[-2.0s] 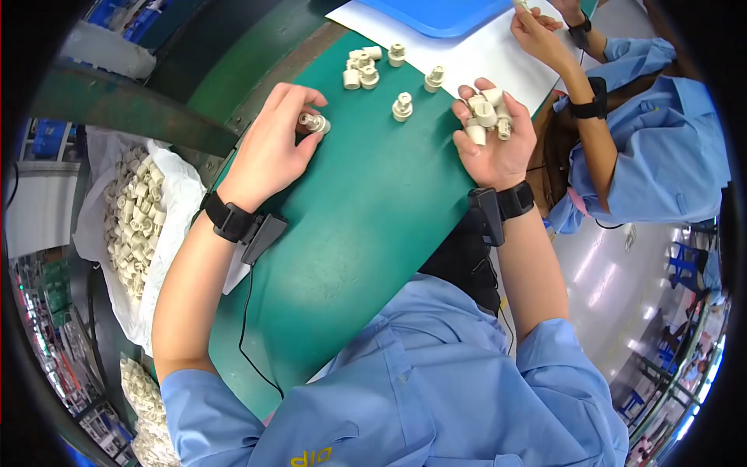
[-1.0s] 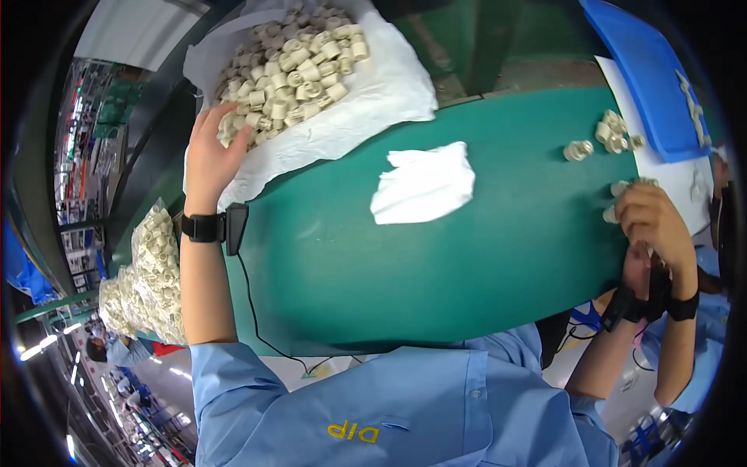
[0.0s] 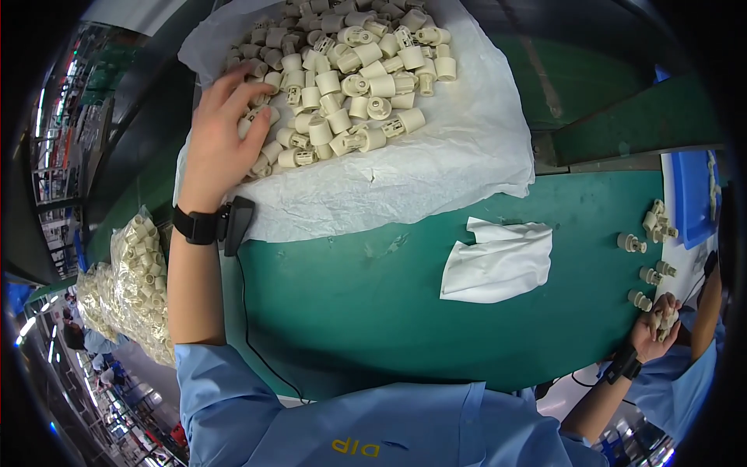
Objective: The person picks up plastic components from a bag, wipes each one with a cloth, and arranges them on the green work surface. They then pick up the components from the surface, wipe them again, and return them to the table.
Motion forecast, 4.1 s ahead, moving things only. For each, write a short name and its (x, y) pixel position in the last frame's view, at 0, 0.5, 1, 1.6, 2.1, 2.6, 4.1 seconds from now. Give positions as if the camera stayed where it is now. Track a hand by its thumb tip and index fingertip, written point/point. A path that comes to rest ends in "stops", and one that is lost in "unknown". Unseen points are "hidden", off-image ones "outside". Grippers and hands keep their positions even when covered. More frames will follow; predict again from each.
left hand: (270, 116)/(270, 90) (267, 78)/(286, 47) (277, 131)/(289, 92) (271, 85)/(281, 51) (208, 93)/(211, 68) (255, 80)/(261, 64) (245, 33)/(247, 23)

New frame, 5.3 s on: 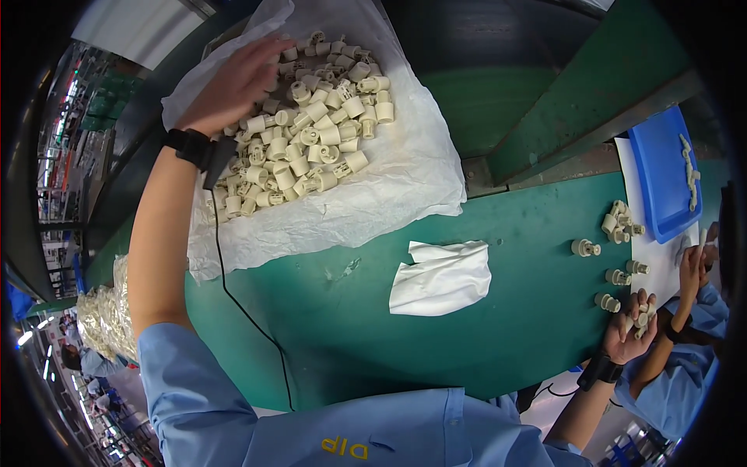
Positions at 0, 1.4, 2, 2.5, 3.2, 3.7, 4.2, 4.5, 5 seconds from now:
left hand: (276, 71)/(285, 40) (258, 103)/(252, 66) (260, 144)/(271, 114) (247, 161)/(248, 134) (267, 158)/(279, 122) (262, 143)/(287, 107) (234, 160)/(271, 151) (254, 161)/(283, 155) (258, 97)/(280, 68)

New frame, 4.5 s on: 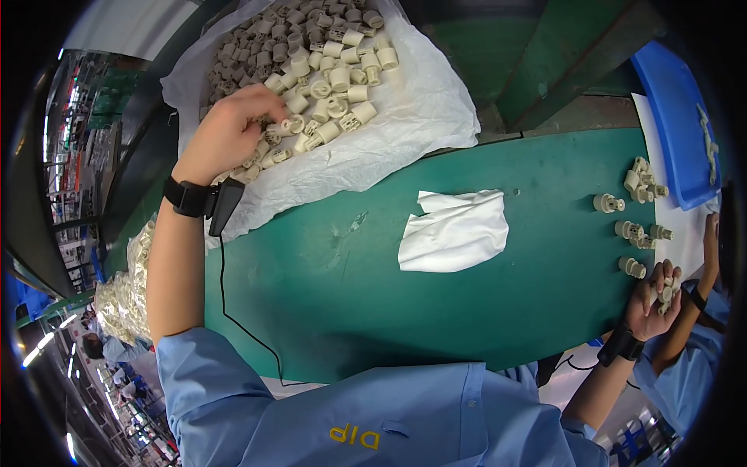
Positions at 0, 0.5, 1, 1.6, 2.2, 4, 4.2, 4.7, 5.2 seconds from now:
handful of cream plastic components: (668, 290) (666, 291) (666, 293) (665, 296) (635, 314) (613, 314) (617, 316) (628, 310) (625, 315)
cream plastic component: hidden hidden hidden hidden (619, 324) (588, 332) (593, 326) (597, 242) (598, 261)
left hand: (255, 124)/(284, 115) (258, 66)/(278, 35) (242, 87)/(258, 60) (206, 86)/(207, 52) (508, 399)/(532, 377) (565, 350)/(596, 304) (573, 338)/(606, 293) (577, 254)/(602, 223) (574, 268)/(599, 247)
right hand: (676, 293)/(673, 273) (676, 292)/(673, 272) (677, 293)/(674, 274) (676, 296)/(675, 271) (658, 307)/(653, 281) (633, 301)/(630, 275) (637, 304)/(637, 278) (644, 301)/(648, 279) (639, 309)/(642, 289)

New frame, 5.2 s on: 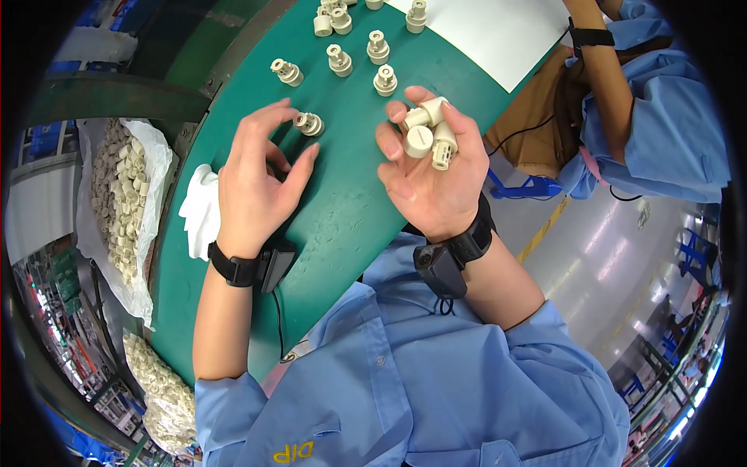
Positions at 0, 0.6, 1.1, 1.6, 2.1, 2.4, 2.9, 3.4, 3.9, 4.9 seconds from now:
handful of cream plastic components: (430, 131) (306, 211) (143, 253) hidden hidden hidden hidden hidden hidden hidden
left hand: (309, 151)/(290, 115) (218, 217)/(213, 212) (230, 226)/(227, 216) (230, 228)/(233, 219) (229, 226)/(231, 217) (235, 224)/(234, 217) (231, 222)/(228, 220) (231, 223)/(228, 220) (231, 226)/(227, 221) (226, 225)/(224, 225)
right hand: (454, 106)/(412, 85) (285, 165)/(247, 191) (118, 229)/(142, 263) (72, 179)/(104, 152) (104, 247)/(122, 240) (206, 237)/(226, 237) (354, 185)/(350, 192) (342, 13)/outside (336, 22)/outside (342, 26)/(354, 7)

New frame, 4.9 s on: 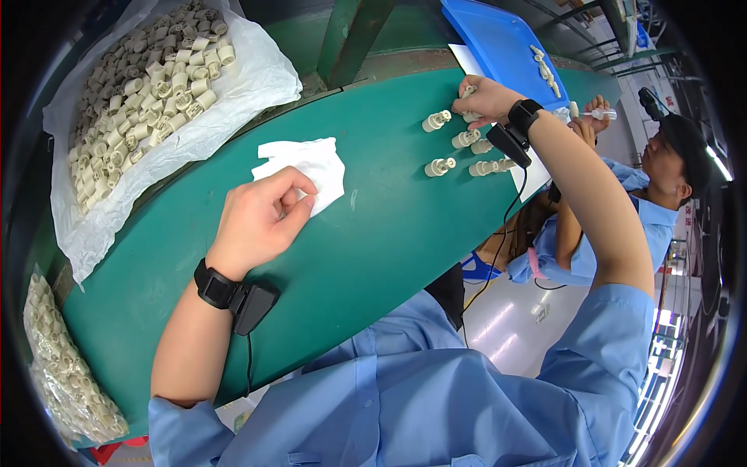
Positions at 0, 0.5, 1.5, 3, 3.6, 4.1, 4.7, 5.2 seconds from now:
cluster of cream plastic components: (470, 103) (481, 85) (267, 198) (276, 234) (283, 257) (289, 253) (294, 256) (223, 227)
cream plastic component: hidden hidden hidden (338, 186) (319, 225) (319, 230) (319, 246) hidden
left hand: (307, 202)/(306, 200) (307, 196)/(305, 195) (231, 172)/(285, 162) (275, 184)/(307, 185) (288, 207)/(323, 208) (287, 203)/(328, 211) (305, 228)/(334, 237) (182, 190)/(231, 200)
right hand: (452, 108)/(459, 98) (465, 93)/(474, 79) (278, 231)/(261, 215) (338, 218)/(322, 177) (327, 259)/(318, 189) (326, 258)/(315, 201) (324, 277)/(307, 214) (387, 211)/(381, 194)

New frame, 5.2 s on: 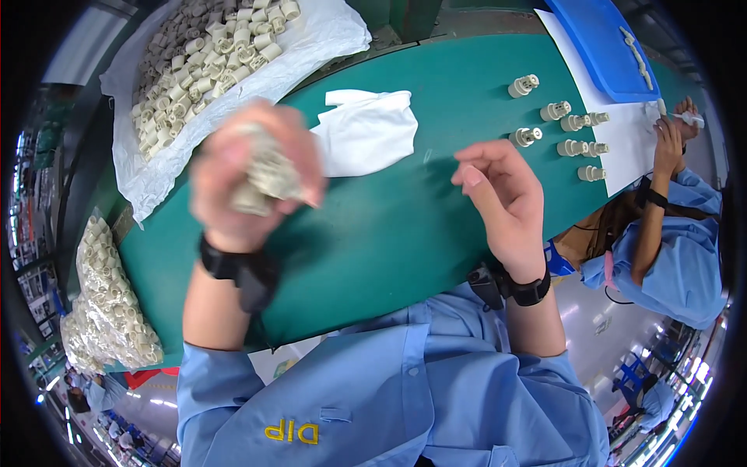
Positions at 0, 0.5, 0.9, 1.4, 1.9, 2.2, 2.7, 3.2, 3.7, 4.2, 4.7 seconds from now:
cluster of cream plastic components: (264, 173) (158, 48) hidden hidden hidden hidden hidden hidden hidden hidden hidden
white wiping cloth: (364, 132) (364, 132) (364, 132) (364, 132) (364, 132) (377, 128) (413, 180) (406, 178) (409, 180) (410, 202) (413, 204)
cream plastic component: (592, 174) (592, 174) (592, 174) (592, 174) (592, 174) (592, 174) (592, 174) (592, 174) (592, 174) (537, 153) (436, 79)
left hand: (224, 134)/(283, 147) (130, 41)/(136, 41) (148, 94)/(151, 84) (188, 105)/(192, 92) (261, 117)/(273, 101) (381, 157)/(397, 126) (415, 172)/(414, 167) (402, 150)/(418, 154) (409, 157)/(423, 159) (437, 194)/(420, 201) (441, 207)/(419, 208)
right hand: (463, 177)/(459, 157) (450, 210)/(445, 208) (455, 205)/(449, 206) (451, 204)/(448, 204) (452, 201)/(446, 202) (552, 213)/(541, 211) (607, 160)/(590, 165) (600, 157)/(583, 166) (596, 156)/(582, 168) (548, 152)/(543, 143) (443, 77)/(441, 59)

